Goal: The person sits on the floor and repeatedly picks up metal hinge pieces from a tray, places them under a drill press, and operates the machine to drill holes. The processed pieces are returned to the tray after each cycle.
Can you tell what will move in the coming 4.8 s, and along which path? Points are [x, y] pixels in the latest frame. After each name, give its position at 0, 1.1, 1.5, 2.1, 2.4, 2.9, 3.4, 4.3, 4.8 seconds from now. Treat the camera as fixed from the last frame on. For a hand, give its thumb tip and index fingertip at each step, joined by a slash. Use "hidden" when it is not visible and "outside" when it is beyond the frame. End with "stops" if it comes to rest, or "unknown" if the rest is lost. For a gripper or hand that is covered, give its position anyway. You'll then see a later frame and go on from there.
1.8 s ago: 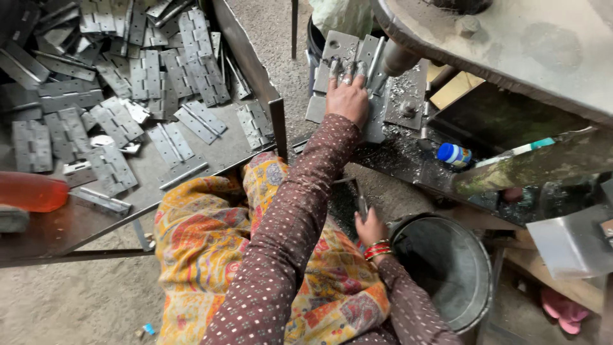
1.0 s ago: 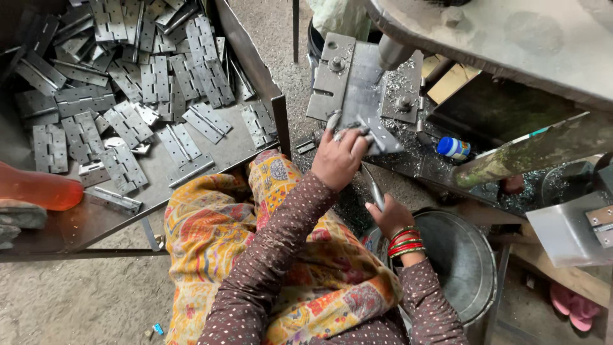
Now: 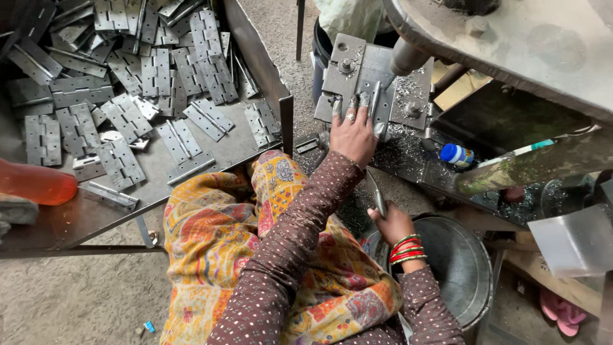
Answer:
steel butt hinge: [374, 103] [368, 109] [371, 93] [376, 77] [377, 78] [377, 62] stops
steel butt hinge: [108, 196] [108, 196] [108, 196] [108, 196] [108, 196] [108, 196] [108, 196] [233, 113] [353, 111]
metal drill press lever: [379, 199] [369, 207] [366, 205] [367, 203] [376, 203] [368, 202] [387, 190] [382, 190] [385, 195]
left hand: [370, 128]/[365, 119] [359, 135]/[357, 126] [363, 117]/[360, 109] [370, 105]/[369, 98] [363, 114]/[365, 107] [371, 103]/[370, 101] [157, 161]/[143, 162] [226, 131]/[218, 116] [352, 128]/[338, 105]

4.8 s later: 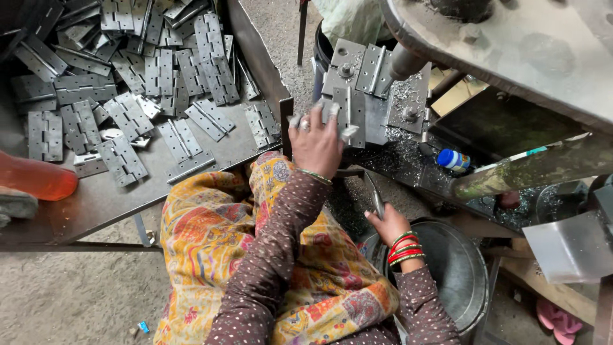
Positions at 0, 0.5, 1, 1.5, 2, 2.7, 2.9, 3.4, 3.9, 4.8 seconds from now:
steel butt hinge: [345, 117] [366, 114] [367, 113] [369, 100] [372, 88] [373, 76] [374, 73] [369, 137] [346, 111] [368, 114]
metal drill press lever: [377, 201] [378, 201] [363, 213] [362, 213] [372, 208] [365, 214] [364, 211] [377, 199] [377, 202] [369, 209]
left hand: [344, 133]/[331, 111] [362, 136]/[358, 125] [360, 141]/[357, 126] [362, 127]/[360, 117] [366, 116]/[366, 107] [362, 104]/[363, 103] [362, 107]/[362, 106] [362, 164]/[364, 150] [377, 118]/[377, 108] [360, 138]/[358, 130]
right hand: [366, 215]/[380, 216] [367, 210]/[384, 208] [357, 218]/[368, 219] [359, 219]/[369, 221] [365, 216]/[377, 220] [359, 218]/[371, 221] [357, 217]/[367, 218] [365, 212]/[379, 213] [367, 214]/[380, 216] [361, 218]/[371, 223]

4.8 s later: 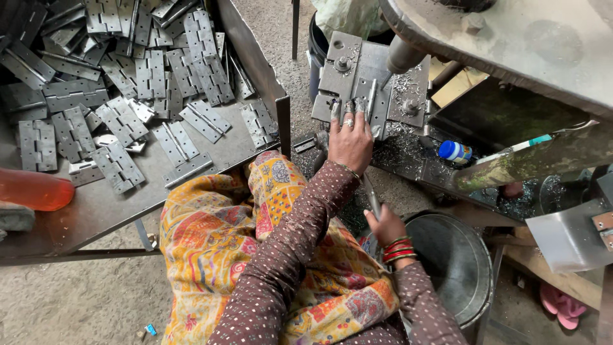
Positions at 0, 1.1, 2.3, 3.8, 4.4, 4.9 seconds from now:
steel butt hinge: [370, 105] [369, 108] [375, 80] [378, 58] stops
steel butt hinge: [118, 168] [118, 168] [118, 168] [118, 168] [113, 164] [130, 165]
metal drill press lever: [374, 202] [375, 204] [371, 206] [381, 191] [382, 194] [377, 189]
left hand: [362, 131]/[360, 122] [360, 131]/[356, 125] [363, 117]/[362, 108] [174, 163]/[169, 148] [139, 175]/[95, 181] [133, 165]/[104, 171]

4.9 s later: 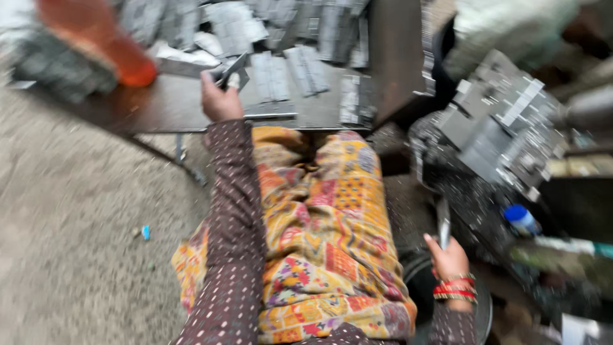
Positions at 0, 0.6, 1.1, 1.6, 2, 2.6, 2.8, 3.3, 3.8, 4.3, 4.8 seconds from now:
steel butt hinge: [230, 74] [507, 160] [497, 163] [499, 171] [510, 157] [513, 157] [502, 157] [502, 140] [505, 135] [524, 130] [512, 135]
metal drill press lever: [443, 228] [440, 237] [440, 238] [441, 241] [441, 241] [417, 235] [424, 240] [418, 239] [413, 232] [434, 239] [436, 239]
left hand: [233, 76]/[204, 66] [495, 194]/[513, 183] [477, 170]/[493, 155] [483, 174]/[509, 153] [483, 179]/[486, 164] [483, 176]/[486, 164] [474, 174]/[476, 164] [480, 161]/[477, 155] [480, 159]/[480, 151] [493, 155]/[494, 147] [488, 160]/[484, 155]
right hand: [427, 236]/[431, 244] [424, 243]/[431, 250] [425, 243]/[431, 248] [428, 244]/[433, 250] [425, 245]/[432, 250] [403, 237]/[410, 244] [415, 242]/[423, 252] [408, 243]/[414, 248] [408, 237]/[416, 244] [420, 245]/[429, 256] [420, 246]/[433, 255]

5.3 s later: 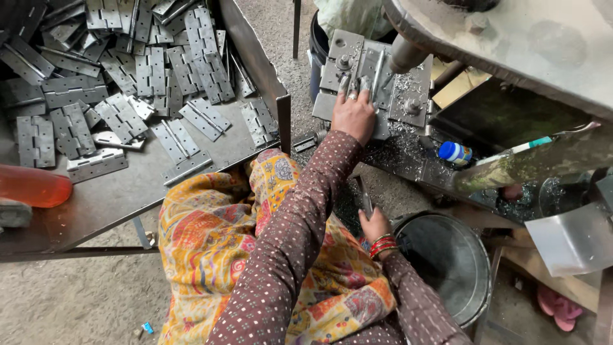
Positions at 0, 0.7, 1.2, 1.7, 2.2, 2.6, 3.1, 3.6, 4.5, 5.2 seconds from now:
steel butt hinge: [376, 77] [376, 59] [370, 128] [346, 106] [370, 106] [371, 99] [369, 99] [369, 98] [375, 73] [375, 57]
metal drill press lever: [367, 205] [369, 202] [384, 193] [382, 188] [384, 188] [370, 200] [375, 196] [375, 198] [368, 202] [364, 199]
left hand: [369, 108]/[367, 106] [365, 88]/[363, 89] [366, 152]/[368, 140] [375, 115]/[377, 100] [364, 134]/[357, 118] [364, 120]/[358, 114] [363, 123]/[357, 119] [362, 121]/[356, 114] [371, 100]/[367, 94] [365, 86]/[365, 86]
right hand: [361, 210]/[371, 212] [361, 206]/[372, 210] [386, 194]/[399, 189] [385, 192]/[396, 189] [384, 194]/[396, 189] [364, 203]/[377, 209] [369, 204]/[379, 207] [369, 207]/[383, 205] [364, 208]/[374, 211] [361, 205]/[371, 208]

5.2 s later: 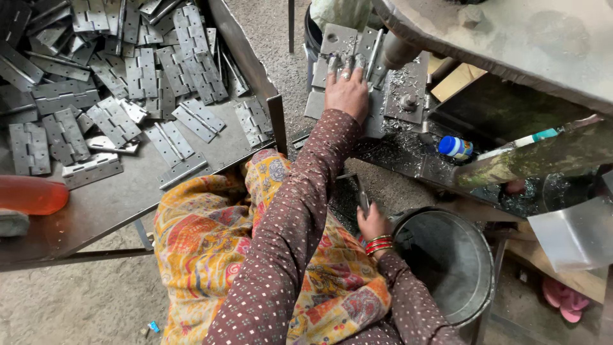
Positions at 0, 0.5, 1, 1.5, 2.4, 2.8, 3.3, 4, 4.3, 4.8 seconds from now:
steel butt hinge: [114, 122] [114, 122] [107, 111] [119, 126] [275, 107] [359, 109] [364, 98] [370, 82] [363, 92] [365, 87]
metal drill press lever: [364, 201] [380, 188] [386, 183] [389, 179] [376, 193] [373, 189] [365, 200] [372, 195] [375, 194] [366, 201]
left hand: [362, 88]/[362, 87] [278, 130]/[277, 107] [135, 123]/[114, 116] [119, 125]/[116, 122] [270, 136]/[280, 117] [362, 140]/[365, 112] [354, 129]/[352, 117] [359, 109]/[358, 101] [355, 117]/[350, 116] [356, 116]/[353, 112]
right hand: [361, 207]/[371, 210] [374, 199]/[383, 206] [376, 193]/[387, 200] [379, 189]/[389, 197] [366, 201]/[383, 203] [365, 200]/[381, 201] [360, 205]/[372, 206] [362, 204]/[375, 204] [366, 203]/[383, 204] [360, 205]/[371, 206]

